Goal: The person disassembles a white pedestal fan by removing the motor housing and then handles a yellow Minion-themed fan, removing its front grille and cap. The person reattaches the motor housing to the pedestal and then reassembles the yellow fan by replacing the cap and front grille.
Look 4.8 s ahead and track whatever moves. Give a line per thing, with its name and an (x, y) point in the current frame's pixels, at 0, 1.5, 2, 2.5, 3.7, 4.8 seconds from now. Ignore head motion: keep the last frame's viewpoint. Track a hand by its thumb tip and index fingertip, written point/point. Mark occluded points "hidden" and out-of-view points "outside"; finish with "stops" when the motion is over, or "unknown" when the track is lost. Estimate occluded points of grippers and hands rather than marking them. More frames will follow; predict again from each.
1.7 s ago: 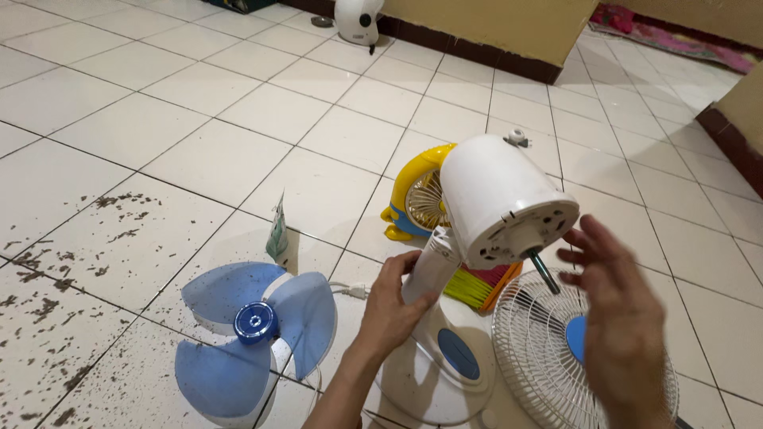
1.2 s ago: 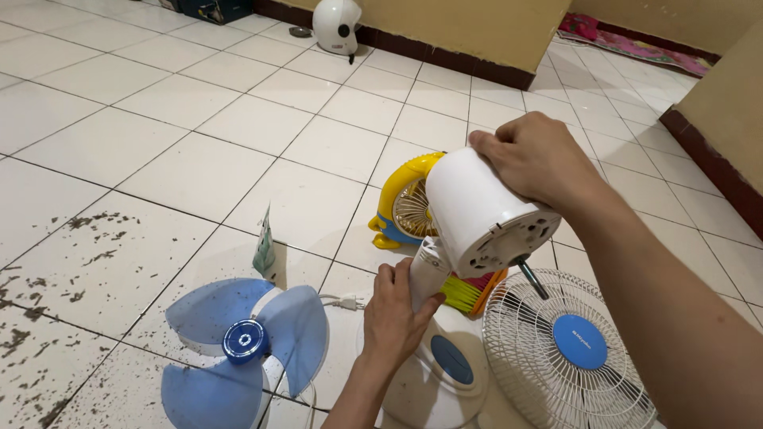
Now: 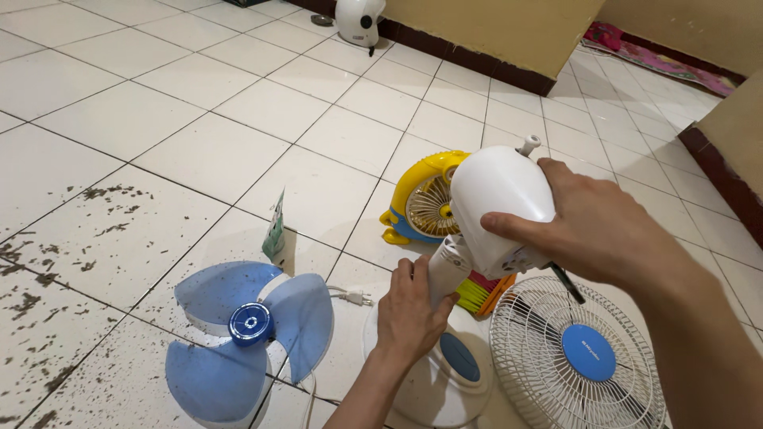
white pedestal fan body with motor housing: (471, 248) (474, 249) (471, 248) (468, 247) (455, 256) (435, 252)
left hand: (454, 299)/(424, 259) (454, 300)/(423, 261) (454, 298)/(425, 255) (450, 297)/(421, 253) (428, 312)/(412, 269) (419, 318)/(401, 265)
right hand: (487, 226)/(547, 175) (504, 224)/(560, 168) (515, 210)/(564, 157) (588, 291)/(551, 292) (476, 341)/(485, 296) (429, 382)/(457, 343)

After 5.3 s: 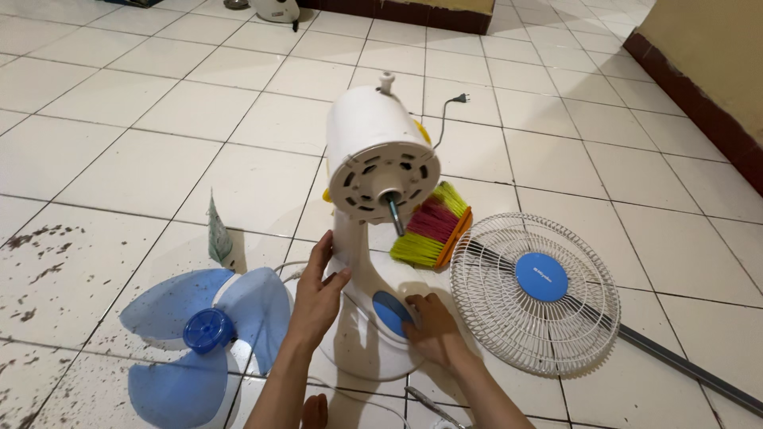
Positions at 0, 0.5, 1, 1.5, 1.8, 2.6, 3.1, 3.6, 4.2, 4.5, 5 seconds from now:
white pedestal fan body with motor housing: (364, 214) (365, 211) (362, 209) (361, 211) (360, 210) (359, 211) (358, 212) (361, 209) (381, 196) (374, 206) (320, 219)
metal spoon: (434, 408) (434, 408) (434, 408) (434, 408) (434, 408) (434, 408) (434, 408) (426, 337) (416, 251) (417, 244) (418, 242)
left hand: (346, 272)/(330, 232) (349, 269)/(333, 229) (348, 268)/(331, 229) (348, 268)/(328, 229) (351, 266)/(328, 231) (351, 266)/(329, 232) (350, 267)/(328, 232) (361, 238)/(332, 193) (384, 227)/(340, 195) (372, 235)/(346, 207) (338, 256)/(346, 232)
right hand: (404, 324)/(409, 298) (384, 326)/(374, 301) (366, 363)/(355, 351) (380, 346)/(374, 342) (402, 305)/(416, 313) (432, 306)/(429, 300) (429, 377)/(441, 370) (424, 385)/(426, 371) (431, 255)/(433, 255) (431, 256)/(422, 237) (410, 261)/(397, 273)

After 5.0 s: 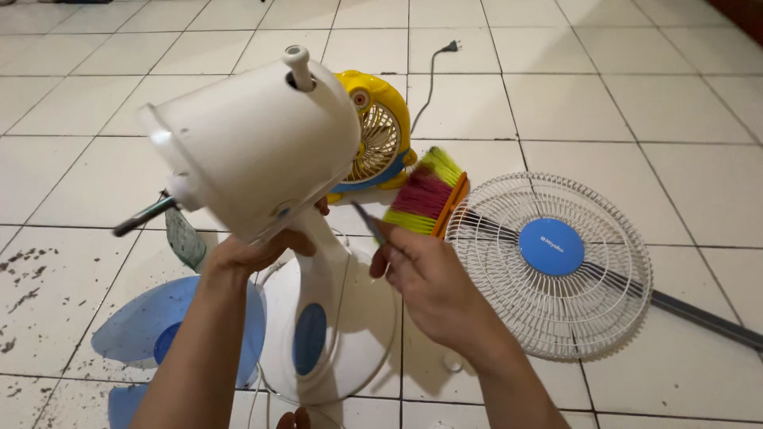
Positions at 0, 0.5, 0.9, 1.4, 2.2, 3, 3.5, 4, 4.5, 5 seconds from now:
white pedestal fan body with motor housing: (284, 203) (293, 188) (279, 192) (309, 193) (309, 188) (304, 182) (305, 192) (313, 188) (318, 184) (298, 192)
metal spoon: (381, 234) (370, 231) (346, 213) (336, 216) (414, 243) (415, 252) (416, 257) (421, 243) (334, 222) (356, 226)
left hand: (314, 244)/(320, 213) (329, 249)/(343, 190) (326, 243)/(329, 182) (334, 228)/(333, 204) (327, 222)/(327, 207) (305, 204)/(317, 200) (305, 211)/(311, 194) (315, 205)/(319, 196) (321, 206)/(324, 201) (324, 212)/(328, 195)
right hand: (386, 251)/(373, 266) (376, 241)/(360, 243) (357, 217)/(341, 190) (351, 214)/(340, 201) (359, 229)/(335, 182) (340, 227)/(337, 223) (355, 229)/(351, 201) (360, 214)/(359, 202) (349, 219)/(344, 206) (350, 224)/(353, 225)

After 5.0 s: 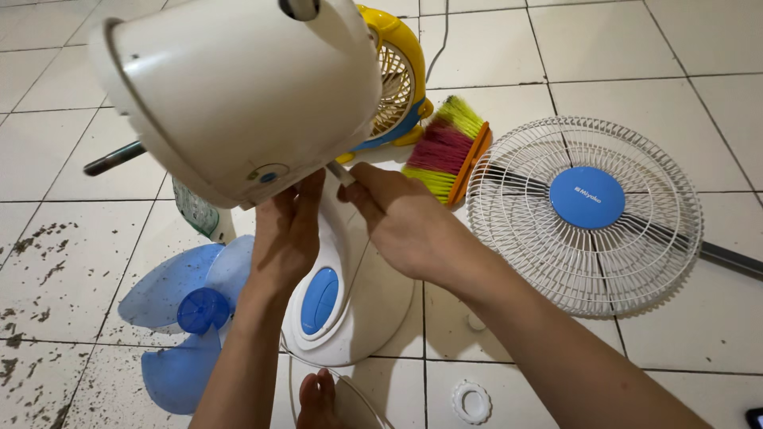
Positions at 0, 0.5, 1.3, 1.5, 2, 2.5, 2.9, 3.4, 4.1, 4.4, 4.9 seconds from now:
white pedestal fan body with motor housing: (286, 155) (286, 156) (299, 150) (298, 151) (295, 153) (297, 150) (295, 151) (297, 150) (294, 148) (298, 144) (284, 142)
metal spoon: (352, 182) (349, 184) (393, 204) (393, 205) (347, 169) (403, 219) (405, 233) (448, 209) (445, 182) (441, 188) (376, 219)
left hand: (316, 175)/(318, 158) (316, 176)/(319, 164) (316, 174)/(319, 163) (315, 175)/(317, 162) (317, 174)/(319, 161) (314, 176)/(314, 158) (312, 175)/(315, 154) (312, 172)/(309, 148) (300, 163)/(303, 154) (297, 167)/(300, 163) (299, 171)/(298, 156)
right hand: (344, 185)/(346, 188) (346, 188)/(347, 205) (339, 166)/(352, 197) (350, 170)/(360, 194) (351, 178)/(353, 187) (339, 172)/(345, 196) (344, 184)/(346, 204) (357, 194)/(350, 164) (355, 178)/(355, 161) (349, 180)/(341, 154) (332, 180)/(330, 198)

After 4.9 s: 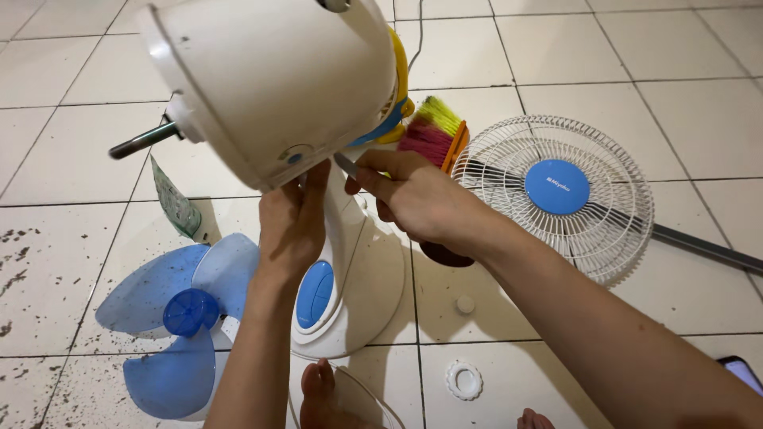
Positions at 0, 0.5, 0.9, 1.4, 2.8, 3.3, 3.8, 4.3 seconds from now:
white pedestal fan body with motor housing: (304, 141) (305, 153) (311, 152) (310, 153) (314, 153) (310, 152) (319, 153) (311, 157)
metal spoon: (393, 209) (401, 200) (412, 194) (407, 190) (406, 194) (364, 164) (369, 177) (405, 201)
left hand: (319, 166)/(315, 154) (331, 171)/(334, 170) (336, 171)/(336, 162) (339, 168)/(339, 164) (331, 167)/(326, 156) (325, 172)/(323, 160) (338, 183)/(335, 167) (333, 177)/(329, 157)
right hand: (355, 172)/(349, 191) (366, 165)/(362, 195) (364, 159)/(369, 188) (354, 168)/(357, 179) (351, 167)/(361, 182) (350, 169)/(347, 170) (355, 173)/(360, 188) (393, 203)/(376, 218)

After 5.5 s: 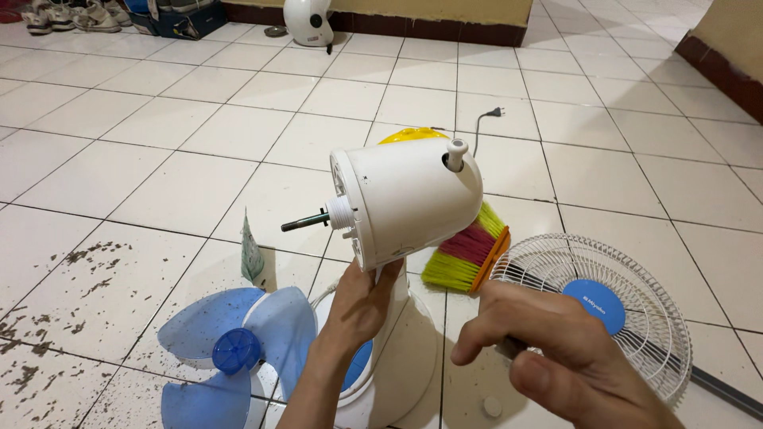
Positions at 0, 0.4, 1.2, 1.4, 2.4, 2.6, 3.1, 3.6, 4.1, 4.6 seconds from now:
metal spoon: (510, 347) (501, 357) (465, 280) (442, 264) (429, 266) (428, 269) (431, 265) (426, 265) (446, 317) (486, 316)
right hand: (516, 353)/(479, 351) (483, 381)/(471, 376) (468, 292)/(452, 283) (458, 284)/(445, 275) (433, 281)/(432, 243) (430, 281)/(430, 257) (434, 274)/(432, 248) (431, 283)/(428, 265) (426, 275)/(415, 270) (421, 273)/(423, 246)

